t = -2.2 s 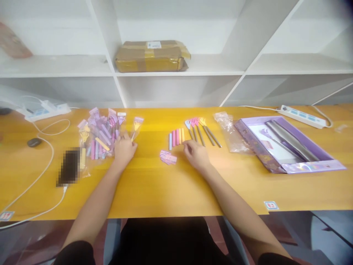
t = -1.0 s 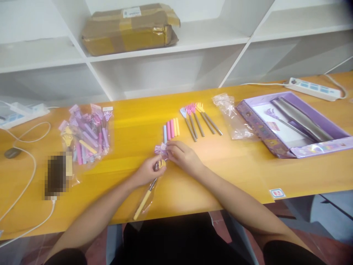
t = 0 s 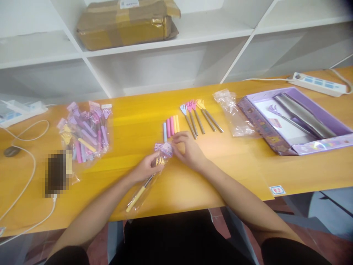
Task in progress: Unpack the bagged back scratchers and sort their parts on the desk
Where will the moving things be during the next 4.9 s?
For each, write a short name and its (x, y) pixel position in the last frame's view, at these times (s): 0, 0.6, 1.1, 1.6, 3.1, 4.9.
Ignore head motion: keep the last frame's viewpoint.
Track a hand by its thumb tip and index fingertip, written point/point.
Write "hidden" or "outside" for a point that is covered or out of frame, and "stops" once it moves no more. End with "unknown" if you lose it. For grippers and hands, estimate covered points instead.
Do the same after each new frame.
yellow claw with metal shaft: (153, 171) (152, 170) (151, 164) (179, 153) (190, 151) outside
yellow handle grip: (136, 199) (133, 198) (136, 195) (161, 174) (172, 174) (174, 179)
clear plastic bag: (146, 183) (143, 182) (143, 182) (183, 159) (234, 113) (222, 121)
pink paper label: (167, 149) (178, 137) (168, 150) stops
left hand: (166, 165)/(169, 153) (162, 164)/(168, 155) (160, 158)/(159, 151) (171, 180)/(171, 180) (176, 181)/(164, 181) (178, 183)/(169, 187)
right hand: (173, 147)/(172, 143) (181, 134)/(181, 137) (169, 148)/(166, 145) (210, 131)/(204, 130) (225, 103)/(238, 105) outside/(316, 117)

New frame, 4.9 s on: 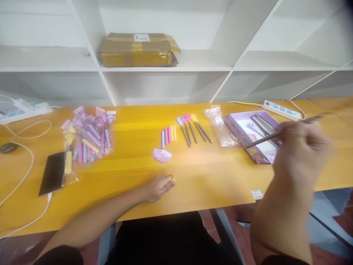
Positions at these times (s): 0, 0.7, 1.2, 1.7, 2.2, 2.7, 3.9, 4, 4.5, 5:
yellow claw with metal shaft: (295, 127) (228, 128) (207, 128) stops
yellow handle grip: (172, 180) (173, 181) (166, 172) (180, 135) (177, 134) stops
purple claw with metal shaft: hidden hidden hidden hidden hidden hidden (107, 121) (112, 121) (155, 161) (162, 179)
purple handle grip: hidden hidden hidden hidden hidden hidden (107, 147) (109, 147) (142, 191) (156, 216)
clear plastic bag: hidden hidden hidden hidden hidden hidden (107, 134) (110, 133) (146, 179) (159, 197)
pink paper label: hidden hidden hidden hidden hidden hidden (107, 107) (113, 104) (164, 142) (165, 157)
left hand: (175, 183)/(167, 188) (176, 184)/(167, 187) (169, 168)/(172, 173) (161, 161)/(166, 159) (161, 161)/(166, 163) (158, 156)/(159, 157) (109, 131)/(103, 122) (109, 131)/(104, 121) (148, 175)/(148, 157) (168, 167)/(168, 165)

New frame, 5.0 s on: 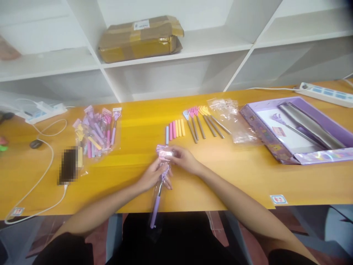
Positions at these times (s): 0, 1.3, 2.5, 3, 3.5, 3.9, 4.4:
purple claw with metal shaft: (162, 177) (165, 178) (164, 179) (164, 186) (163, 186) (162, 185) (169, 168)
purple handle grip: (155, 212) (153, 210) (149, 211) (145, 215) (143, 216) (144, 215) (160, 200)
clear plastic bag: (159, 194) (158, 187) (155, 189) (152, 196) (150, 198) (151, 193) (161, 164)
pink paper label: (165, 154) (170, 157) (176, 142) (170, 152) (165, 154) (164, 155) (167, 155)
left hand: (168, 165)/(169, 162) (170, 171)/(174, 167) (170, 174)/(175, 170) (172, 181)/(176, 181) (172, 183)/(177, 181) (170, 180)/(174, 179) (169, 182)/(174, 176)
right hand: (166, 156)/(164, 152) (174, 151)/(174, 150) (179, 140)/(181, 144) (165, 158)/(170, 148) (161, 161)/(160, 148) (162, 156)/(162, 148) (173, 141)/(177, 146)

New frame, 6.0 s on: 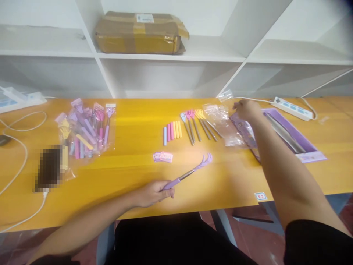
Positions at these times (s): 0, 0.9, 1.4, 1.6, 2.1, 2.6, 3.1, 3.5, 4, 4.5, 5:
purple claw with metal shaft: (197, 166) (202, 176) (217, 190) (254, 190) (254, 159) (219, 128) (194, 122) (184, 121) (182, 125) stops
purple handle grip: (171, 185) (170, 185) (176, 191) (167, 191) (151, 141) (154, 132) (155, 137) (157, 136) (162, 136) (161, 136) (159, 136)
purple back scratcher: (108, 126) (108, 126) (108, 126) (108, 126) (108, 126) (108, 126) (108, 126) (108, 126) (108, 126) (108, 126) (109, 118)
clear plastic bag: (109, 127) (109, 127) (109, 127) (109, 127) (109, 127) (109, 127) (109, 127) (109, 127) (109, 127) (109, 127) (109, 119)
left hand: (176, 191)/(172, 197) (173, 189)/(169, 189) (178, 195)/(168, 200) (165, 194)/(160, 199) (153, 143)/(150, 143) (152, 134)/(155, 135) (156, 140)/(158, 136) (159, 142)/(160, 138) (163, 146)/(162, 138) (164, 146)/(161, 137) (119, 125)/(113, 117)

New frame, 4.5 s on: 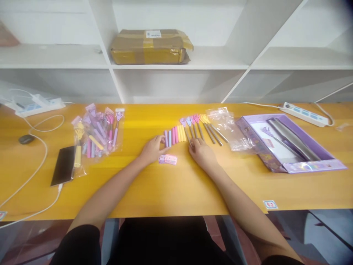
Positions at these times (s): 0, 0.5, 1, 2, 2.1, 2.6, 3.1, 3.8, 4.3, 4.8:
purple back scratcher: (117, 129) (118, 121) (124, 123) (157, 183) (157, 183) (156, 181) (157, 182) (154, 183) stops
clear plastic bag: (118, 130) (119, 122) (124, 124) (154, 184) stops
pink paper label: (120, 110) (120, 110) (126, 112) (170, 150) (170, 153) (168, 151) (170, 154) (172, 155) (168, 154) (172, 156)
left hand: (168, 149)/(166, 139) (127, 128)/(121, 120) (126, 132)/(122, 124) (167, 159)/(165, 156) (167, 162)/(165, 159) (167, 165)/(168, 163) (169, 170)/(172, 162) (167, 167)/(170, 159) (168, 170)/(172, 162) (169, 169)/(172, 161)
right hand: (191, 146)/(190, 142) (192, 145)/(191, 141) (193, 144)/(191, 142) (166, 154)/(169, 148) (166, 156)/(168, 151) (169, 156)/(169, 151) (172, 155)/(173, 156) (169, 160)/(172, 150) (171, 157)/(170, 156) (177, 153)/(177, 154)

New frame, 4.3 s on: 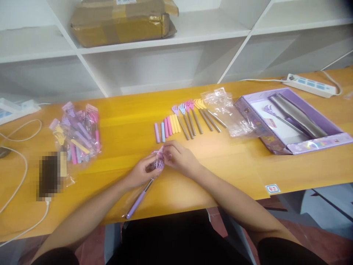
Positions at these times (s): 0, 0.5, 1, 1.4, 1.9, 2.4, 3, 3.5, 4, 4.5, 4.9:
purple back scratcher: (147, 188) (146, 188) (146, 188) (146, 188) (144, 187) (141, 182) (170, 168) (171, 166) (170, 164) (165, 159) (168, 161)
clear plastic bag: (145, 188) (145, 188) (145, 188) (145, 188) (141, 187) (137, 184) (187, 142) (298, 46) (221, 109) (219, 104) (228, 116)
pink paper label: (161, 152) (164, 153) (166, 154) (165, 154) (170, 150) (166, 153) stops
left hand: (161, 169)/(166, 159) (162, 169)/(166, 158) (161, 169)/(165, 156) (162, 169)/(166, 157) (161, 168)/(165, 158) (154, 160)/(152, 148) (166, 186)/(167, 185) (166, 182)/(169, 183) (166, 181)/(168, 182) (160, 171)/(165, 176) (162, 173)/(163, 177)
right hand: (164, 154)/(163, 153) (171, 149)/(170, 150) (172, 148)/(169, 150) (170, 151)/(169, 151) (172, 145)/(174, 148) (167, 147)/(166, 146) (208, 122)/(209, 120) (276, 62)/(262, 74) (212, 105)/(225, 93) (215, 107)/(218, 97) (162, 166)/(160, 171)

